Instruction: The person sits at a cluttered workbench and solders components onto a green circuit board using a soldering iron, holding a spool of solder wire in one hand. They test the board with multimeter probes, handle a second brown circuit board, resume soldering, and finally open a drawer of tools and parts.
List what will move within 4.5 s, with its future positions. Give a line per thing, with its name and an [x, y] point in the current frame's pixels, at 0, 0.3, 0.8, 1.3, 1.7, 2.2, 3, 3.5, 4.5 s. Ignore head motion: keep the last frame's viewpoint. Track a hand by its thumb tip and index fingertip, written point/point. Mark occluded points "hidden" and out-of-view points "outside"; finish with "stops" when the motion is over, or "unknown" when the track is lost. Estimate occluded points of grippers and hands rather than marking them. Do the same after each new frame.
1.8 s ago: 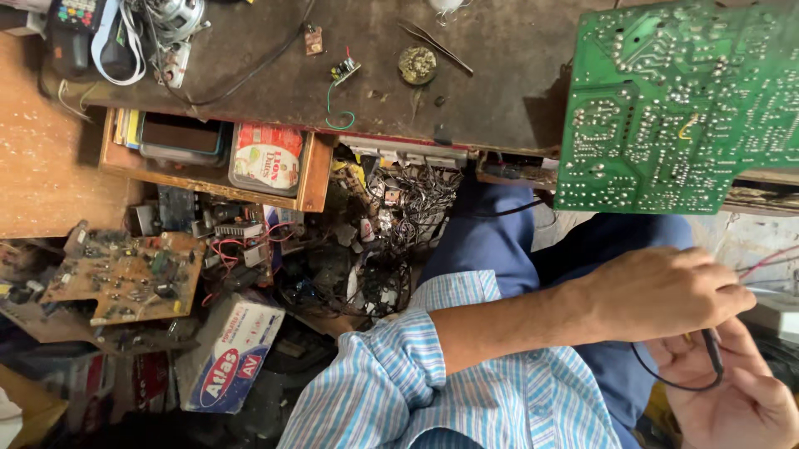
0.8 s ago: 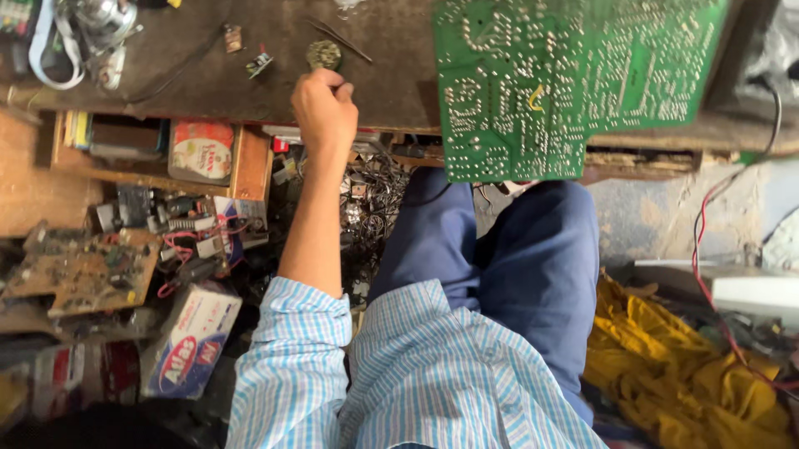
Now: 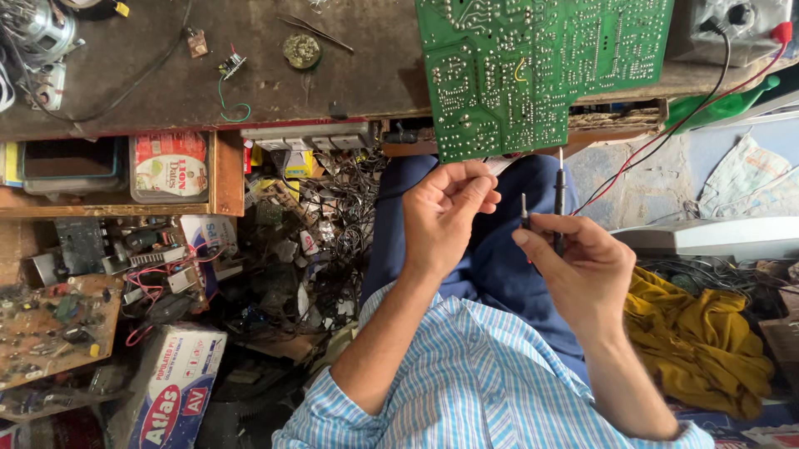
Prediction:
red-lead multimeter probe: [524, 217] [507, 217] [493, 214] [511, 218] hidden hidden hidden hidden hidden
black-lead multimeter probe: [559, 200] [540, 200] [571, 197] [543, 214] [543, 256] [696, 257] hidden hidden hidden
small black electronic component: hidden hidden [487, 190] [506, 195] hidden hidden hidden hidden [486, 195]
metal tweezers: [317, 34] [317, 34] [317, 34] [317, 34] [317, 34] [317, 34] [317, 34] [311, 23] [554, 220]
left hand: [486, 177]/[490, 171] [497, 188]/[500, 175] [493, 193]/[479, 164] [514, 201]/[501, 170] [543, 197]/[542, 189] [399, 172]/[395, 152] [342, 168]/[344, 151] [302, 215]/[301, 201] [481, 193]/[486, 179]
right hand: [522, 234]/[533, 219] [506, 231]/[515, 218] [565, 218]/[576, 194] [542, 224]/[551, 211] [557, 269]/[547, 254] [680, 258]/[704, 247] [517, 176]/[532, 145] [325, 50]/[328, 30] [562, 235]/[549, 212]

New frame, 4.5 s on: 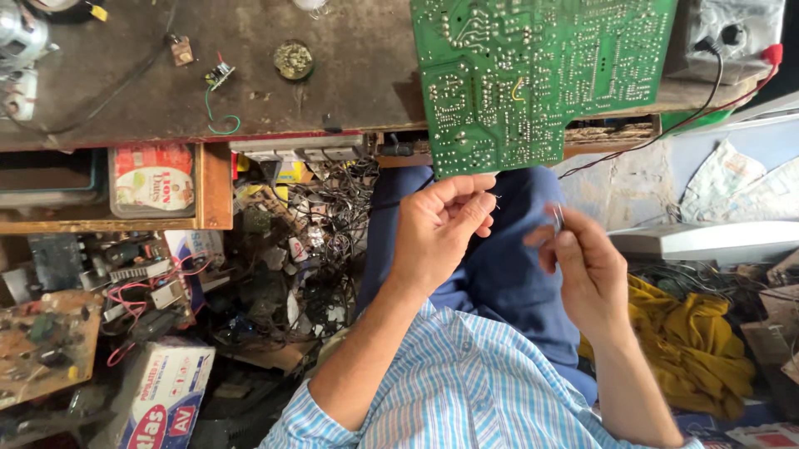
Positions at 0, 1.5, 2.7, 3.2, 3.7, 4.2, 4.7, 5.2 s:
small black electronic component: [493, 200] [542, 239] [521, 215] [526, 220] [544, 236] stops
metal tweezers: [557, 221] [547, 240] [590, 229] [563, 242] [552, 240] [549, 239] [552, 234] [543, 229]
left hand: [489, 198]/[493, 184] [529, 236]/[540, 232] [518, 212]/[526, 204] [522, 227]/[525, 210] [538, 238]/[542, 225] [538, 235]/[542, 223] [547, 238]/[550, 228] [540, 239]/[546, 222]
right hand: [566, 236]/[553, 214] [540, 241]/[548, 237] [586, 237]/[596, 226] [554, 249]/[569, 232] [538, 240]/[549, 233] [538, 239]/[551, 234] [539, 239]/[544, 235] [538, 238]/[541, 224]

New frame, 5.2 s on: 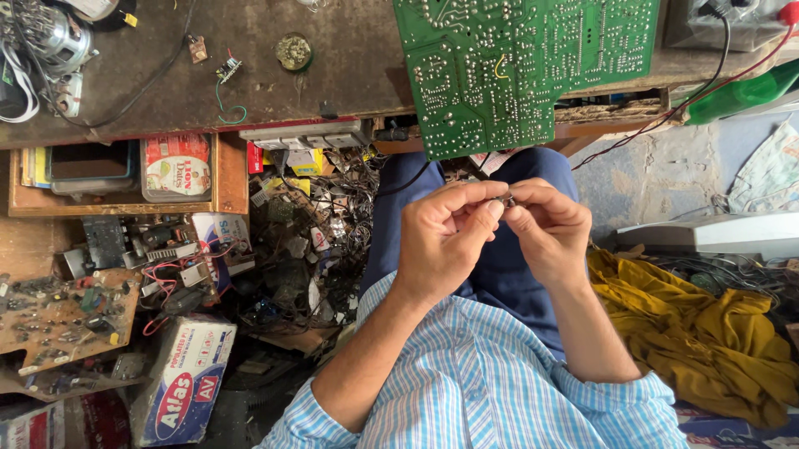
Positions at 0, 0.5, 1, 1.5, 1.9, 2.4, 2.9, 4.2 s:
small black electronic component: [507, 201] [488, 196] [494, 203] [478, 197] [492, 203] [484, 199] [494, 204] [492, 202]
metal tweezers: [516, 202] [545, 186] [503, 207] [531, 186] [501, 204] [513, 195] [502, 206] [500, 207]
left hand: [496, 206]/[503, 190] [476, 199]/[483, 187] [488, 204]/[492, 189] [468, 200]/[474, 185] [481, 205]/[490, 196] [475, 206]/[480, 189] [485, 210]/[491, 195] [484, 205]/[482, 200]
right hand: [509, 211]/[512, 196] [543, 196]/[546, 189] [495, 210]/[499, 204] [527, 194]/[530, 184] [499, 205]/[503, 199] [513, 202]/[515, 191] [498, 208]/[505, 203] [494, 213]/[496, 207]

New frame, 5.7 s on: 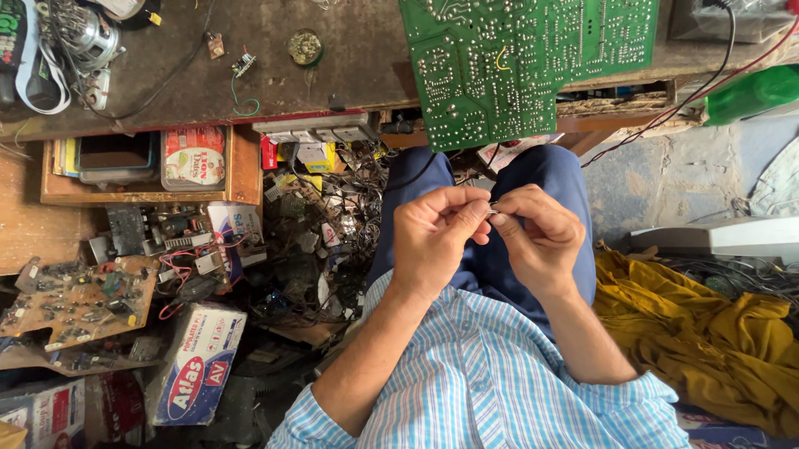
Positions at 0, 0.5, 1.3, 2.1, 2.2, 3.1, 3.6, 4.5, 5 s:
small black electronic component: [489, 208] [486, 210] [480, 213] [454, 207] [452, 207] hidden hidden [431, 172] [588, 64]
metal tweezers: [499, 212] [496, 213] [492, 214] [499, 221] [498, 221] [446, 193] [404, 122] [339, 13] [339, 13]
left hand: [483, 201]/[488, 193] [414, 174]/[418, 167] [473, 214]/[482, 207] [443, 202]/[445, 192] [442, 204]/[443, 193] [385, 178]/[385, 169] [289, 206]/[291, 197] [413, 168]/[419, 161] [405, 69]/[405, 52]
right hand: [490, 214]/[499, 209] [646, 181]/[642, 188] [484, 218]/[490, 216] [467, 215]/[465, 209] [465, 215]/[463, 208] [414, 184]/[413, 190] [325, 27]/outside [446, 184]/[440, 175] [593, 75]/[600, 61]

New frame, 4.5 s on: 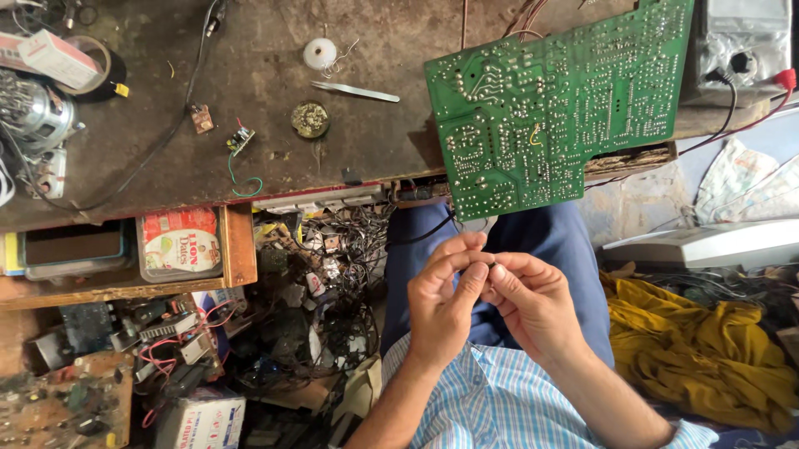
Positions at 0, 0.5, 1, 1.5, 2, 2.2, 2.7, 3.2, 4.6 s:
green circuit board: [556, 110] [544, 113] [539, 141] [547, 139] [548, 140] [551, 141] [555, 141] [559, 140] [560, 137]
small black electronic component: [492, 263] [631, 153] [628, 156] [547, 159] [538, 150] stops
left hand: [481, 267]/[486, 258] [444, 153]/[439, 134] [454, 181]/[441, 173] [475, 168]/[462, 158] [479, 169]/[466, 157] [480, 171]/[467, 161] [481, 173]/[471, 162] [486, 171]/[475, 162] [484, 167]/[474, 160]
right hand: [503, 270]/[493, 260] [642, 161]/[649, 149] [640, 166]/[647, 160] [559, 166]/[572, 151] [553, 154]/[562, 140] [553, 156]/[560, 140] [552, 156]/[559, 140] [553, 154]/[559, 138] [550, 149]/[556, 136]

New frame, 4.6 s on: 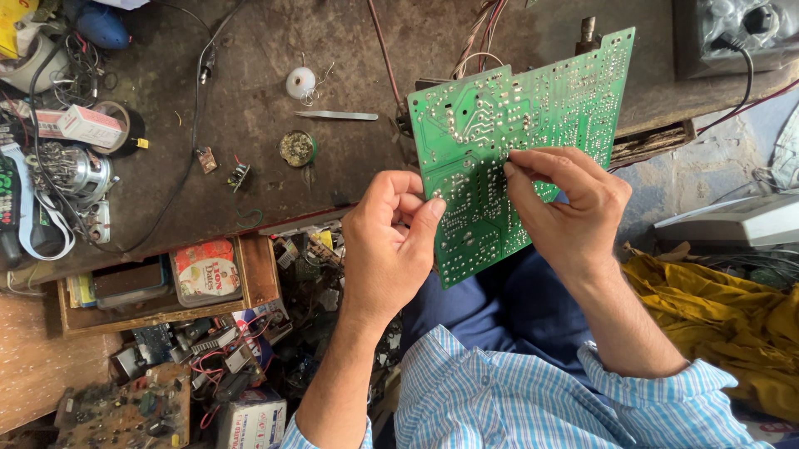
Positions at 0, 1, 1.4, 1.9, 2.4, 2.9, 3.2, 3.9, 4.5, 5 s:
green circuit board: [523, 151] [524, 110] [508, 103] [484, 102] [497, 97] stops
small black electronic component: [509, 160] [472, 167] [391, 159] [330, 154] [330, 154] [330, 154] [330, 154] [330, 154] [330, 154] hidden
white solder wire spool: [301, 82] [301, 82] [301, 82] [301, 82] [301, 82] [310, 74] [295, 75] [255, 78] [276, 143] [330, 182]
yellow soldering iron: hidden hidden hidden hidden hidden hidden hidden [544, 204] [613, 234] [700, 260]
left hand: [437, 197]/[427, 190] [421, 127]/[415, 118] [418, 161]/[415, 159] [418, 149]/[412, 145] [289, 106]/[277, 109] [314, 69]/[284, 57] [303, 69]/[282, 55] [263, 82]/[245, 70] [282, 138]/[266, 124] [322, 183]/[324, 161]
right hand: [514, 165]/[517, 152] [458, 178]/[461, 165] [330, 158]/[322, 154] [539, 279]/[547, 262] [533, 222]/[540, 206] [487, 171]/[487, 151] [475, 159]/[470, 144] [553, 200]/[542, 202] [634, 256]/[614, 247] [687, 286]/[702, 265]

